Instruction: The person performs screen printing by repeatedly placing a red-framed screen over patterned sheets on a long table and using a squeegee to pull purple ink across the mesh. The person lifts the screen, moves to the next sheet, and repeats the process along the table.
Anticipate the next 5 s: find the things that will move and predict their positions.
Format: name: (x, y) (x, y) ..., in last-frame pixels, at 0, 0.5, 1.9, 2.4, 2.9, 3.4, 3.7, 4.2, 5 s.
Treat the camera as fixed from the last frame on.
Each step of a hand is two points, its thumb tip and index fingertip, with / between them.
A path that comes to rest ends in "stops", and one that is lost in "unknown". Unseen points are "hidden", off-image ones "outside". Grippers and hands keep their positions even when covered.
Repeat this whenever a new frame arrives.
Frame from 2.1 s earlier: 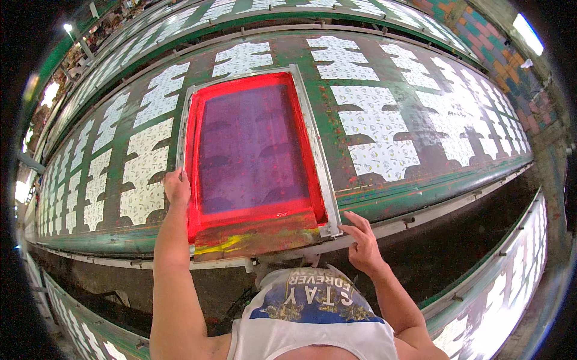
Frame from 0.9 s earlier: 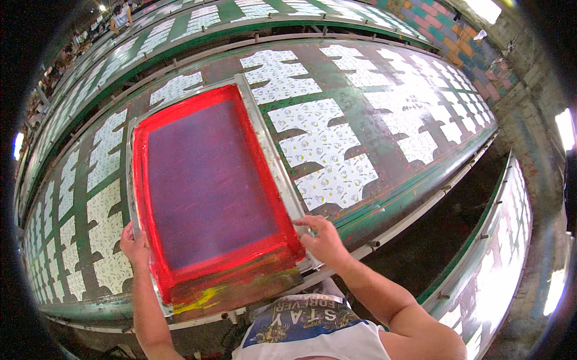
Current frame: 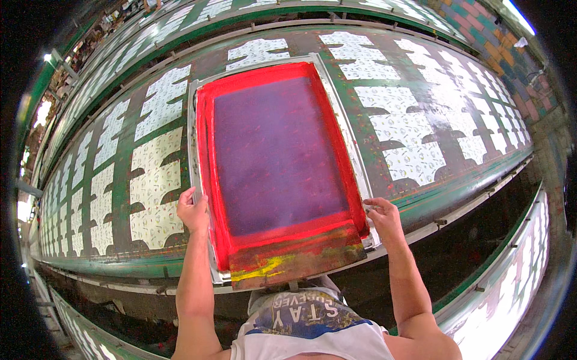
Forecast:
paint-stained wooden squeegee: (298, 259) (300, 256) (298, 257) (298, 257) (298, 257) (300, 255) (294, 250) (295, 256) (275, 124)
left hand: (203, 194)/(194, 187) (204, 195)/(196, 187) (157, 236)/(190, 223) (232, 156)/(231, 136) (195, 152)/(193, 153) (219, 194)/(212, 185) (220, 193)/(213, 183) (221, 188)/(214, 181) (214, 195)/(208, 187)
right hand: (370, 212)/(366, 201) (378, 206)/(371, 197) (402, 196)/(399, 181) (330, 101)/(301, 81) (332, 242)/(312, 220) (336, 265)/(323, 252) (322, 252)/(305, 240) (321, 259)/(301, 246) (287, 129)/(273, 123)

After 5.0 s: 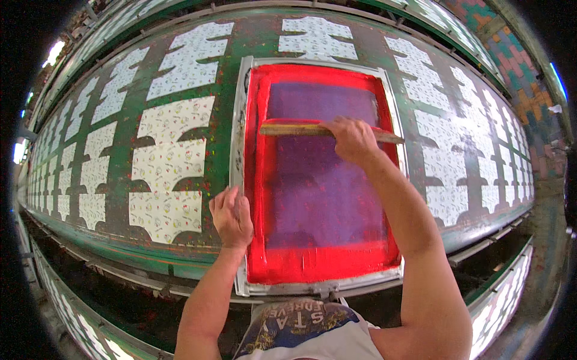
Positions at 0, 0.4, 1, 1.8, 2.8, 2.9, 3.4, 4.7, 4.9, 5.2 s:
red-bordered printing screen with metal frame: (323, 171) (321, 161) (325, 165) (330, 184) (343, 186) (339, 185) (339, 181) (450, 186) (453, 186) (455, 187)
paint-stained wooden squeegee: (332, 131) (331, 79) (336, 102) (337, 278) (328, 282) (329, 281) (336, 281) (454, 254) stops
left hand: (244, 199)/(236, 187) (245, 203)/(233, 188) (242, 200)/(234, 187) (246, 185)/(237, 176) (216, 188)/(209, 176) (216, 191)/(209, 179) (220, 194)/(213, 180) (378, 189)/(374, 181) (382, 189)/(377, 181) (386, 187)/(381, 179)
right hand: (342, 139)/(326, 126) (336, 83)/(324, 74) (341, 106)/(328, 101) (347, 281)/(332, 268) (396, 259)/(405, 236) (396, 255)/(401, 234) (398, 251)/(399, 235) (484, 218)/(473, 217) stops

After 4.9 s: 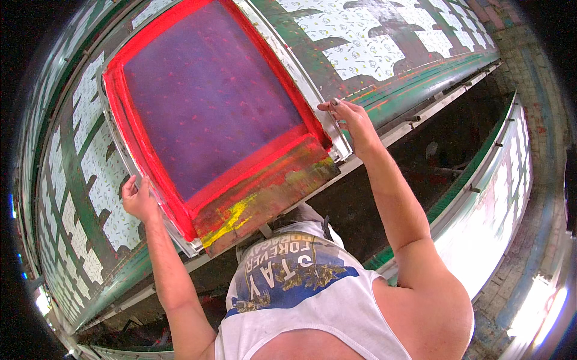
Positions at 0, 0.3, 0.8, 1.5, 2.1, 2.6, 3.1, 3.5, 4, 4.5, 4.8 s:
red-bordered printing screen with metal frame: (215, 103) (220, 102) (221, 104) (224, 101) (203, 108) (197, 101) (201, 98) (200, 97) (200, 95) (207, 104) (217, 104)
paint-stained wooden squeegee: (267, 198) (274, 195) (273, 193) (264, 189) (264, 195) (240, 147) (192, 43) (181, 24) (187, 35) (231, 128) (261, 181)
left hand: (144, 177)/(135, 175) (147, 172)/(138, 171) (151, 171)/(142, 170) (162, 165)/(152, 162) (156, 155)/(144, 155) (156, 160)/(149, 156) (160, 170)/(155, 161) (160, 173)/(154, 162) (159, 171)/(153, 163) (161, 163)/(154, 156) (166, 158)/(154, 153)
right hand: (333, 100)/(319, 109) (338, 100)/(325, 107) (319, 137)/(318, 118) (283, 188)/(261, 179) (278, 200)/(252, 191) (251, 154)/(226, 147) (196, 45)/(183, 49) (179, 26)/(168, 29) (185, 38)/(177, 41) (233, 127)/(218, 129) (269, 185)/(246, 180)

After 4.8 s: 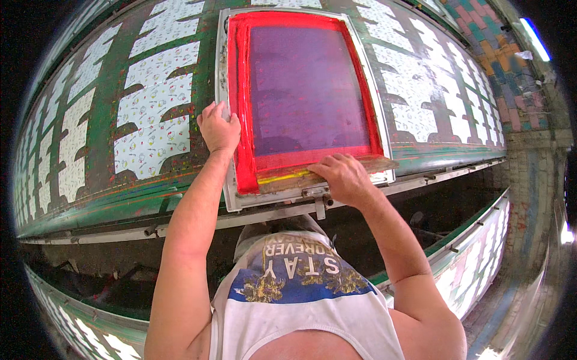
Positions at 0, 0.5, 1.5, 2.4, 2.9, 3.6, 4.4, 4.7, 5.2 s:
red-bordered printing screen with metal frame: (305, 97) (306, 96) (307, 90) (354, 75) (402, 94) (415, 100) (406, 99) (410, 100) (414, 105)
paint-stained wooden squeegee: (326, 172) (326, 185) (315, 186) (355, 166) (407, 169) (418, 169) (427, 164) (430, 161) (432, 167)
left hand: (232, 114)/(222, 102) (225, 114)/(217, 103) (214, 125)/(207, 113) (254, 97)/(247, 88) (335, 107)/(330, 100) (351, 110)/(349, 104) (363, 110)/(361, 104) (371, 107)/(366, 100) (376, 100)/(363, 93)
right hand: (330, 178)/(313, 165) (338, 207)/(316, 187) (379, 159)/(377, 144) (411, 142)/(410, 133) (438, 147)/(436, 141) (447, 152)/(444, 143) (439, 176)/(434, 167) (436, 162)/(427, 153) (440, 173)/(430, 161)

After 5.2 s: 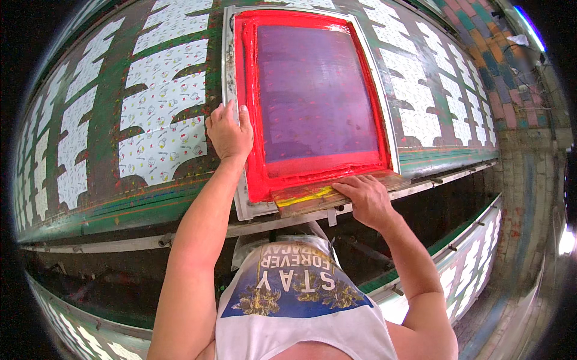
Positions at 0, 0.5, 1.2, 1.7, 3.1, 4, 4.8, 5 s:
red-bordered printing screen with metal frame: (314, 101) (312, 95) (306, 86) (304, 86) (314, 100) (315, 95) (342, 87) (366, 87)
paint-stained wooden squeegee: (338, 192) (331, 152) (313, 25) (311, 16) (333, 190) (333, 190) (361, 181) (385, 173)
left hand: (244, 107)/(230, 101) (241, 111)/(231, 106) (237, 118)/(229, 112) (236, 120)/(229, 113) (234, 117)/(224, 105) (219, 125)/(212, 112) (224, 115)/(216, 103) (257, 104)/(249, 94)
right hand: (354, 199)/(335, 183) (338, 159)/(325, 143) (313, 31)/(303, 28) (313, 20)/(303, 19) (345, 204)/(326, 184) (384, 166)/(385, 149) (407, 156)/(406, 144) (420, 151)/(419, 141)

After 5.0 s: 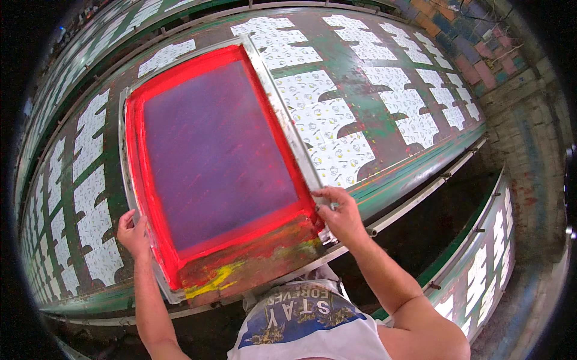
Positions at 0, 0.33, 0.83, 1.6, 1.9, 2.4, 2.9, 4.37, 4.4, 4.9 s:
red-bordered printing screen with metal frame: (219, 160) (290, 140) (324, 137) (311, 148) (316, 141) (318, 142) (320, 141) (309, 133) (309, 134) (313, 139)
paint-stained wooden squeegee: (252, 263) (329, 231) (363, 214) (361, 214) (358, 217) (359, 200) (363, 215) (289, 63) (289, 65) (328, 137)
left hand: (142, 217)/(134, 210) (196, 192)/(184, 187) (228, 184)/(217, 179) (241, 187)/(233, 183) (251, 183)/(243, 177) (260, 167)/(249, 166) (258, 165)/(250, 165) (254, 182)/(249, 177) (254, 182)/(249, 177) (252, 170)/(244, 170)
right hand: (319, 208)/(316, 194) (378, 171)/(371, 169) (400, 161)/(392, 163) (387, 217)/(379, 199) (383, 223)/(373, 214) (372, 199)/(355, 194) (373, 219)/(358, 207) (295, 61)/(282, 60) (296, 64)/(283, 62) (335, 135)/(321, 135)

